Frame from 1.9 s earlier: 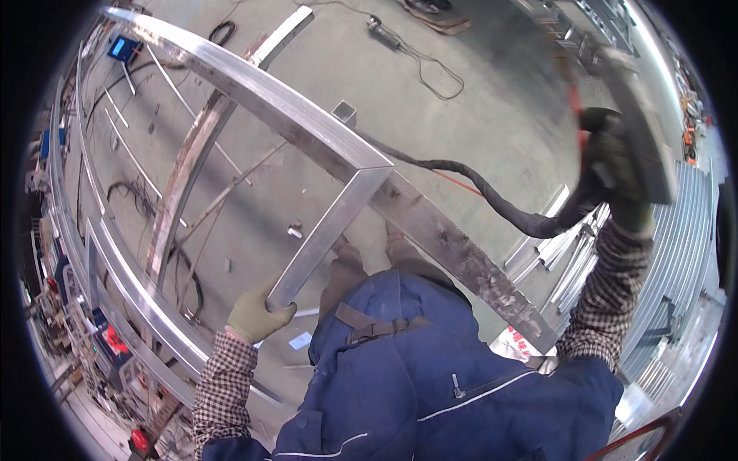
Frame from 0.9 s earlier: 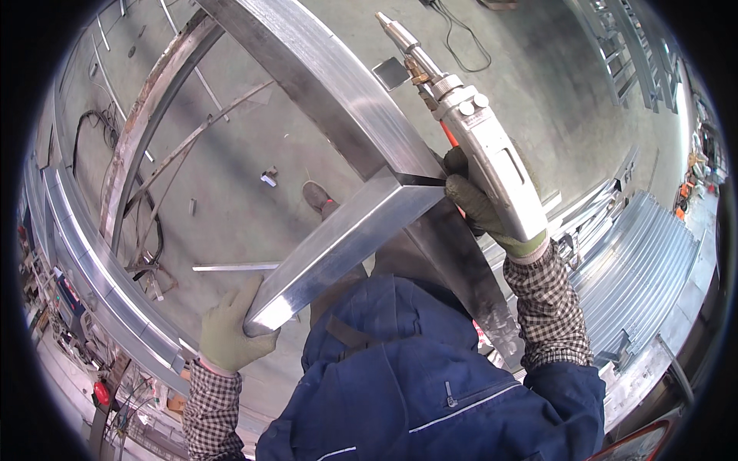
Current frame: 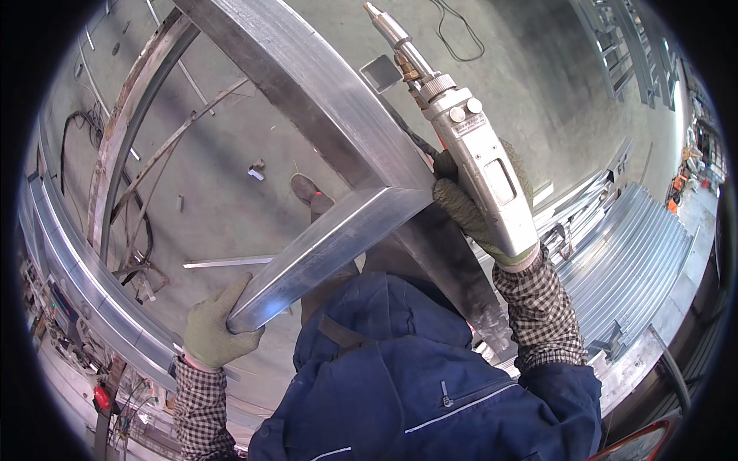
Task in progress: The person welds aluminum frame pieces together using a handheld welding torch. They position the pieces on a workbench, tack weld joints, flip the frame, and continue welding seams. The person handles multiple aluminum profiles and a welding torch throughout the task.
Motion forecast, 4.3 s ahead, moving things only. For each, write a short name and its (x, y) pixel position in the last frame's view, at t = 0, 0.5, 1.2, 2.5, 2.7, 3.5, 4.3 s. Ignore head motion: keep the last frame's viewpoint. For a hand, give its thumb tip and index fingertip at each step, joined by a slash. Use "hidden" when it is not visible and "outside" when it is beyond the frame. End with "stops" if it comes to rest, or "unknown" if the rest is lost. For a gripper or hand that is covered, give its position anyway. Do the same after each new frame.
silver handheld laser welding torch: (470, 141) (471, 140) (497, 143) (463, 134) (472, 132) (465, 132) (477, 138)
short mitered aluminum tube: (326, 248) (325, 247) (311, 245) (317, 252) (318, 251) (326, 251) (351, 263)
left hand: (257, 324)/(247, 275) (257, 324)/(247, 275) (253, 324)/(244, 274) (259, 325)/(250, 275) (257, 325)/(248, 276) (259, 329)/(249, 279) (287, 347)/(271, 290)
right hand: (429, 193)/(440, 157) (430, 194)/(442, 148) (450, 189)/(463, 158) (425, 190)/(454, 133) (434, 186)/(460, 134) (425, 189)/(457, 137) (427, 188)/(442, 162)

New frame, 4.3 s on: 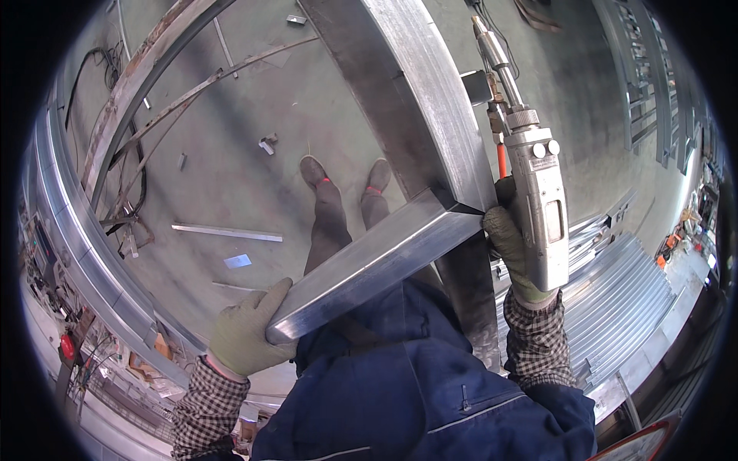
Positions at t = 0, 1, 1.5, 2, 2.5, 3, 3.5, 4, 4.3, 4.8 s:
silver handheld laser welding torch: (536, 179) (540, 187) (528, 184) (522, 183) (516, 177) (565, 200) (561, 204) (556, 223) (544, 231) (553, 241)
short mitered aluminum tube: (375, 265) (361, 243) (349, 241) (346, 242) (331, 235) (302, 235) (302, 237) (272, 272) (308, 283) (310, 243)
left hand: (292, 341)/(287, 279) (268, 310)/(272, 250) (272, 308)/(275, 253) (272, 310)/(274, 256) (271, 311)/(270, 254) (250, 351)/(261, 328) (255, 363)/(283, 342) (281, 365)/(275, 344) (294, 361)/(279, 330) (275, 331)/(258, 289)
right hand: (482, 213)/(497, 191) (485, 210)/(514, 190) (474, 216)/(519, 179) (474, 215)/(520, 177) (478, 213)/(526, 173) (523, 216)/(556, 194) (523, 225)/(555, 200) (521, 234)/(545, 220) (506, 241)/(530, 224) (518, 264)/(546, 217)

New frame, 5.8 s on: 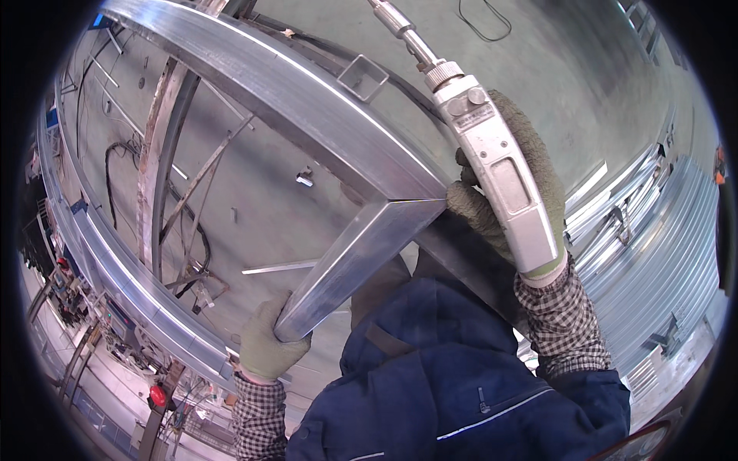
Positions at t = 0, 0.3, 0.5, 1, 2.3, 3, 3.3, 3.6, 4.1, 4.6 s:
silver handheld laser welding torch: (482, 135) (485, 137) (483, 137) (461, 136) (432, 129) (421, 137) (412, 137) (484, 133) (482, 191) (523, 264)
short mitered aluminum tube: (352, 259) (358, 257) (357, 257) (348, 252) (368, 227) (373, 223) (368, 225) (354, 225) (328, 224) (319, 220)
left hand: (305, 329)/(287, 295) (301, 325)/(285, 288) (301, 325)/(286, 288) (298, 323)/(284, 282) (356, 270)/(357, 190) (359, 262)/(363, 182) (353, 260)/(358, 184) (340, 260)/(346, 184) (320, 254)/(320, 182) (315, 248)/(308, 181)
right hand: (444, 195)/(485, 109) (440, 194)/(479, 111) (438, 194)/(474, 115) (440, 181)/(463, 110) (439, 168)/(452, 96) (427, 174)/(439, 102) (421, 175)/(433, 106) (448, 177)/(477, 110) (454, 238)/(481, 155) (502, 283)/(516, 228)

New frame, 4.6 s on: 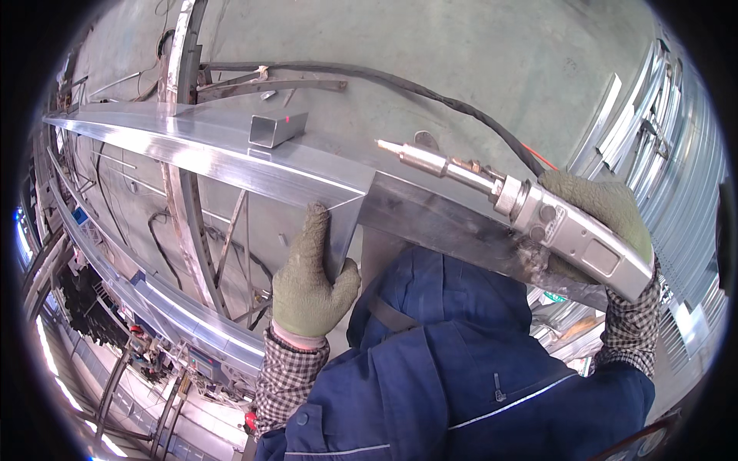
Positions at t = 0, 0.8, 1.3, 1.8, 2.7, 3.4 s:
silver handheld laser welding torch: (563, 227) (580, 260) (587, 260) (578, 259) (571, 259) (575, 241)
short mitered aluminum tube: (340, 236) (356, 241) (364, 243) (360, 242) (356, 245) (352, 238)
left hand: (347, 263)/(316, 203) (359, 270)/(326, 206) (362, 272)/(335, 207) (361, 271)/(333, 204) (367, 263)/(335, 207) (355, 268)/(326, 206)
right hand: (544, 254)/(545, 186) (570, 262)/(567, 218) (574, 264)/(569, 219) (566, 267)/(561, 218) (558, 265)/(549, 217) (549, 259)/(548, 201)

